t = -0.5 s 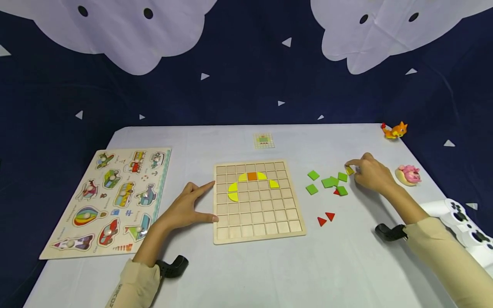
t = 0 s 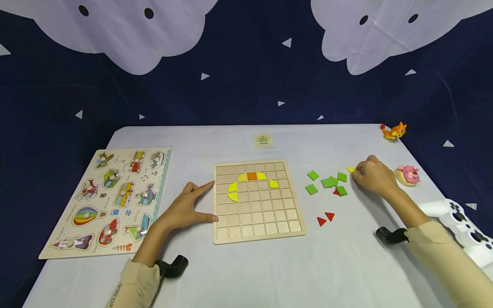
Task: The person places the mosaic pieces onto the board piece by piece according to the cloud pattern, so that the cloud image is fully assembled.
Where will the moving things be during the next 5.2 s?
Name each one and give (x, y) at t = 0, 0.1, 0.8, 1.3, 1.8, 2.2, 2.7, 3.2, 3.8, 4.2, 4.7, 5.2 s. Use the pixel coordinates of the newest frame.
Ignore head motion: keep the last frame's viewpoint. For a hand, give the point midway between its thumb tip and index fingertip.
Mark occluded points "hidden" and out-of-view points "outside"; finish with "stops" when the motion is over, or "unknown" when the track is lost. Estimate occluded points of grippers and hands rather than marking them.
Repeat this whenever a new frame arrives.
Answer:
yellow quarter-circle tile: (350, 169) (351, 169) (350, 171) (349, 170) (349, 170) (351, 167) (325, 170) (299, 181) (279, 191) (276, 193) stops
right hand: (357, 173) (357, 174) (356, 170) (355, 171) (353, 172) (352, 171) (328, 173) (301, 184) (281, 194) (280, 197) (280, 196) (300, 182)

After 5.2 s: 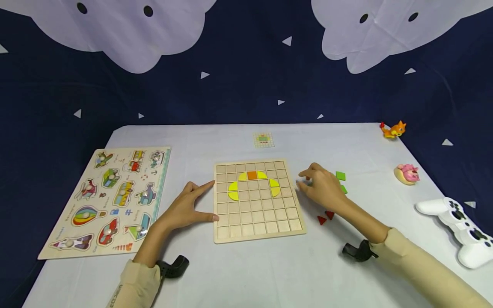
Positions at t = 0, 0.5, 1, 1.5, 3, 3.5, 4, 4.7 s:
green square tile: (313, 173) (313, 173) (312, 173) (302, 174) (244, 184) stops
right hand: (300, 181) (317, 175) (315, 177) (305, 177) (247, 186) (245, 188) (271, 186) (314, 189)

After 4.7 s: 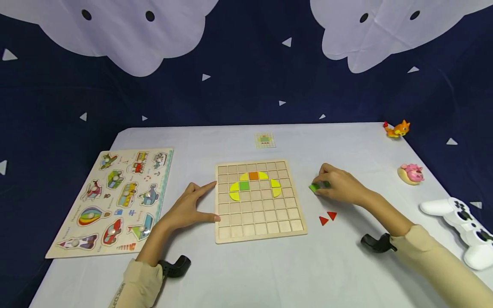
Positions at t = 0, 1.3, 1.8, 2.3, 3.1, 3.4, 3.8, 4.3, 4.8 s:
green square tile: (313, 187) (288, 182) (263, 184) (254, 185) stops
right hand: (316, 190) (290, 186) (266, 187) (257, 187) (266, 183) (301, 182) (327, 183) stops

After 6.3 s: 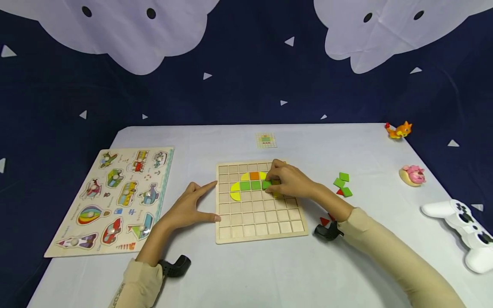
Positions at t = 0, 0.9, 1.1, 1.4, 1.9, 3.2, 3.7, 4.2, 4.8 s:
green square tile: (339, 183) (339, 183) (339, 183) (339, 183) hidden (336, 181) (310, 181) (282, 186) (259, 193)
right hand: (267, 188) (267, 186) (267, 186) (268, 185) (310, 177) (338, 184) (313, 184) (284, 188) (259, 196)

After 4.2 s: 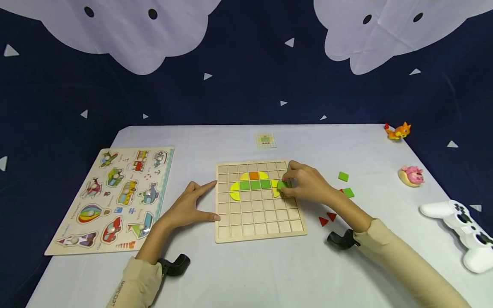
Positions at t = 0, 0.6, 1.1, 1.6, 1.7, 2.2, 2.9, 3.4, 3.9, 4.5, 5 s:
green square tile: (281, 186) (258, 193) (248, 196) stops
green square tile: (348, 192) (348, 192) (348, 192) (348, 192) (348, 192) (348, 192) (348, 192) (349, 192) (348, 193) (321, 191) (293, 190)
right hand: (283, 187) (259, 196) (249, 197) (246, 198) (246, 198) (266, 191) (336, 190) (351, 194) (349, 196) (324, 193) (294, 193)

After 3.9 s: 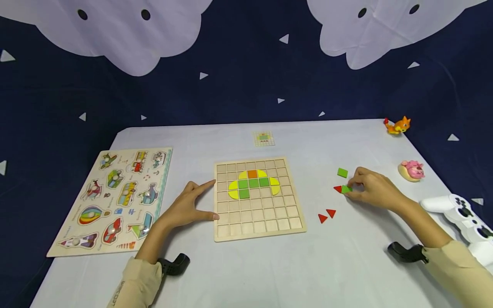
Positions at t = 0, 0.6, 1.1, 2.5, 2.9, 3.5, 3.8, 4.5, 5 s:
green square tile: (347, 190) (319, 188) (291, 188) (253, 193) stops
green square tile: (343, 173) (343, 173) (343, 173) (343, 173) (343, 173) hidden hidden (342, 174) (321, 177)
right hand: (348, 193) (322, 190) (292, 191) (256, 196) (259, 191) (326, 167) (342, 168) (345, 177) (325, 179)

